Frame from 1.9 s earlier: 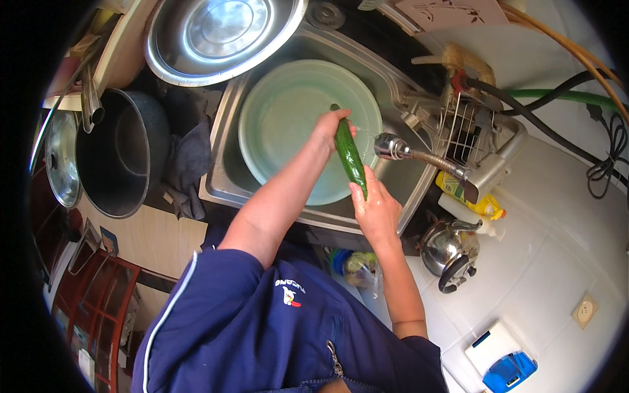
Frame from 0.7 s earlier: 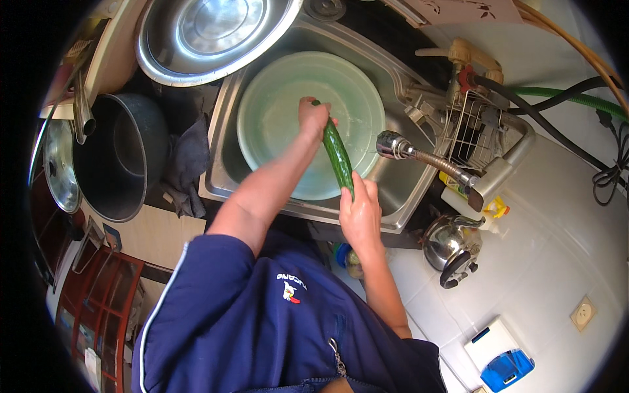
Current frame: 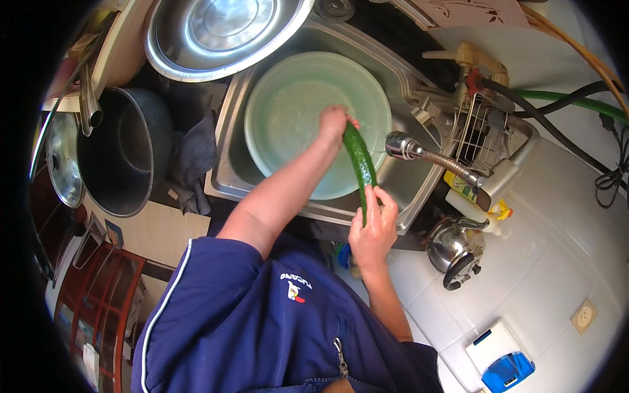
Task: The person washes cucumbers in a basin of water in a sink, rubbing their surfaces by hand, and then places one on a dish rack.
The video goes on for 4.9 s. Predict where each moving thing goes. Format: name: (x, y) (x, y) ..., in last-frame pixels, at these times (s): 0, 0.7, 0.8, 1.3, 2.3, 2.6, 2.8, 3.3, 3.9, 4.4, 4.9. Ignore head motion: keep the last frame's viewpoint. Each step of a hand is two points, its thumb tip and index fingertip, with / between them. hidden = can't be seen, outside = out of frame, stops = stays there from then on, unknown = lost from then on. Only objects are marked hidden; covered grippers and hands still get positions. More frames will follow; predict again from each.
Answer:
long green cucumber: (361, 162) (344, 156) (343, 144) (344, 162) (328, 132) (330, 150) (325, 143) (339, 118) (320, 140) (323, 142) (330, 114)
left hand: (345, 108)/(348, 111) (343, 180)/(340, 134) (335, 179)/(331, 134) (330, 192)/(334, 171) (318, 153)/(309, 151) (314, 175)/(307, 152) (315, 168)/(313, 137) (315, 140)/(318, 152) (307, 168)/(297, 161) (297, 157)/(303, 163) (269, 97)/(276, 101)
right hand: (364, 210)/(371, 185) (353, 120)/(347, 124) (356, 109)/(347, 116) (375, 108)/(367, 111) (341, 102)/(336, 112) (353, 113)/(349, 122) (330, 113)/(325, 119) (337, 106)/(332, 115) (345, 106)/(341, 115) (383, 109)/(368, 114) (422, 133)/(407, 145)

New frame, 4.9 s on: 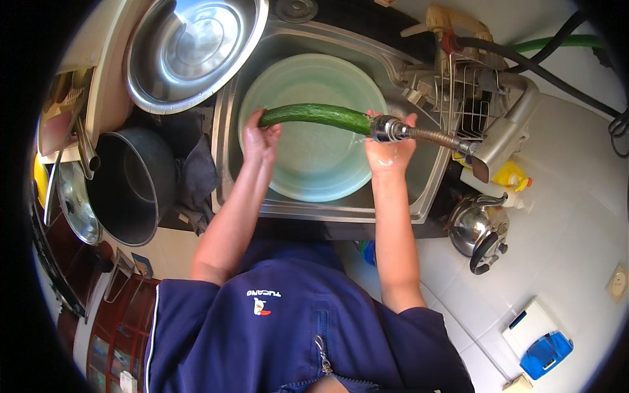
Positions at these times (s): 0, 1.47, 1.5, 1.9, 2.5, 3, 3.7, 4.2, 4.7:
long green cucumber: (319, 114) (354, 128) (354, 128) (363, 145) (363, 153) (354, 120) (362, 155) (366, 160) (367, 142)
left hand: (259, 109)/(267, 111) (369, 127)/(366, 127) (369, 126)/(365, 126) (358, 103)/(352, 105) (339, 85)/(349, 99) (372, 119)/(366, 115) (318, 90)/(329, 97) (341, 98)/(348, 105) (371, 117)/(377, 126)
right hand: (417, 114)/(403, 129) (372, 167)/(380, 149) (371, 166)/(380, 148) (377, 188)/(382, 162) (397, 196)/(391, 179) (374, 170)/(384, 148) (369, 207)/(384, 176) (386, 215)/(377, 192) (369, 182)/(385, 153)

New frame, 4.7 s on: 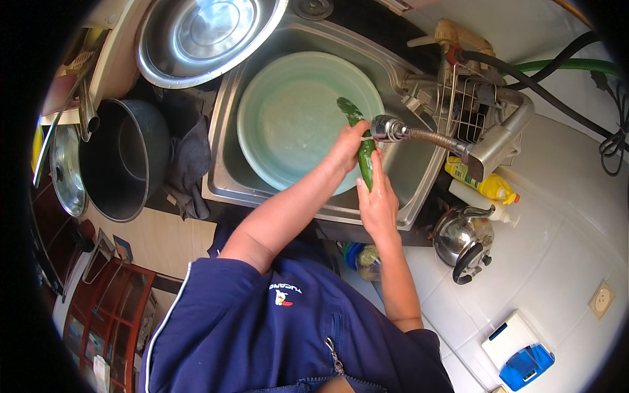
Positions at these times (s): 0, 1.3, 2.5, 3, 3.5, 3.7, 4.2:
long green cucumber: (363, 142) (360, 157) (352, 112) (280, 135) (270, 130) (266, 121) (365, 100)
pale green plastic basin: (311, 124) (311, 124) (311, 124) (308, 126) (318, 125) (305, 122) (266, 109)
left hand: (369, 119)/(373, 129) (342, 95)/(351, 106) (349, 96)/(361, 100) (278, 124)/(297, 139) (236, 144)/(288, 138) (219, 146)/(284, 130) (284, 252)/(338, 144)
right hand: (361, 182)/(379, 155) (382, 215)/(372, 195) (381, 95)/(361, 86) (354, 167)/(355, 168) (351, 181)/(351, 179) (325, 189)/(327, 192) (290, 204)/(288, 205)

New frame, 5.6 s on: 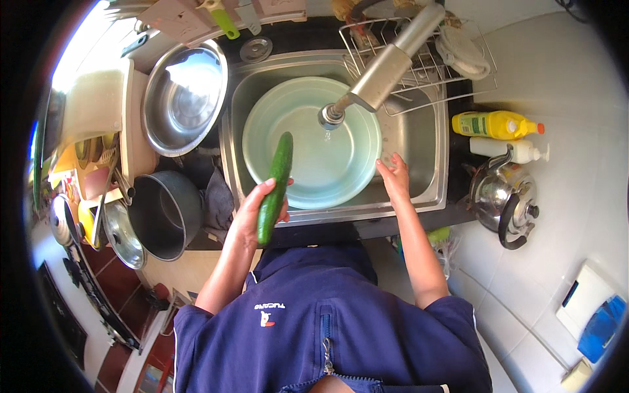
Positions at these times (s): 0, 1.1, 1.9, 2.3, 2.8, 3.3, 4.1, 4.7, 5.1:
long green cucumber: (276, 187) (346, 133) (341, 145) (319, 137) (293, 138) (295, 137) (239, 135) hidden hidden
left hand: (269, 179)/(292, 183) (347, 171)/(352, 151) (325, 175)/(329, 156) (319, 177)/(322, 157) (303, 181)/(305, 165) (313, 169)/(311, 158) (186, 239)/(176, 211) unknown
right hand: (379, 161)/(392, 156) (413, 100)/(417, 102) (416, 103)/(418, 98) (419, 99)/(420, 97) (424, 91)/(425, 88) (354, 147)/(355, 134) (243, 161)/(250, 136) unknown

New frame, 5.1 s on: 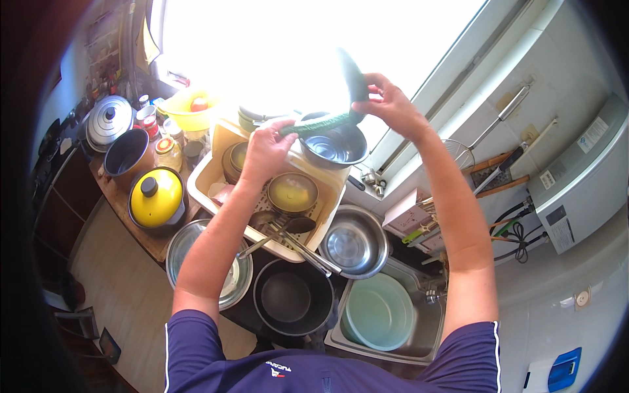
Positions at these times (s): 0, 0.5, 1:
long green cucumber: (356, 86) (325, 135) (320, 143)
left hand: (295, 137)/(294, 122) (277, 146)/(282, 126) (270, 134)/(273, 128)
right hand: (355, 105)/(357, 84) (342, 140)/(341, 126) (343, 153)/(338, 125)

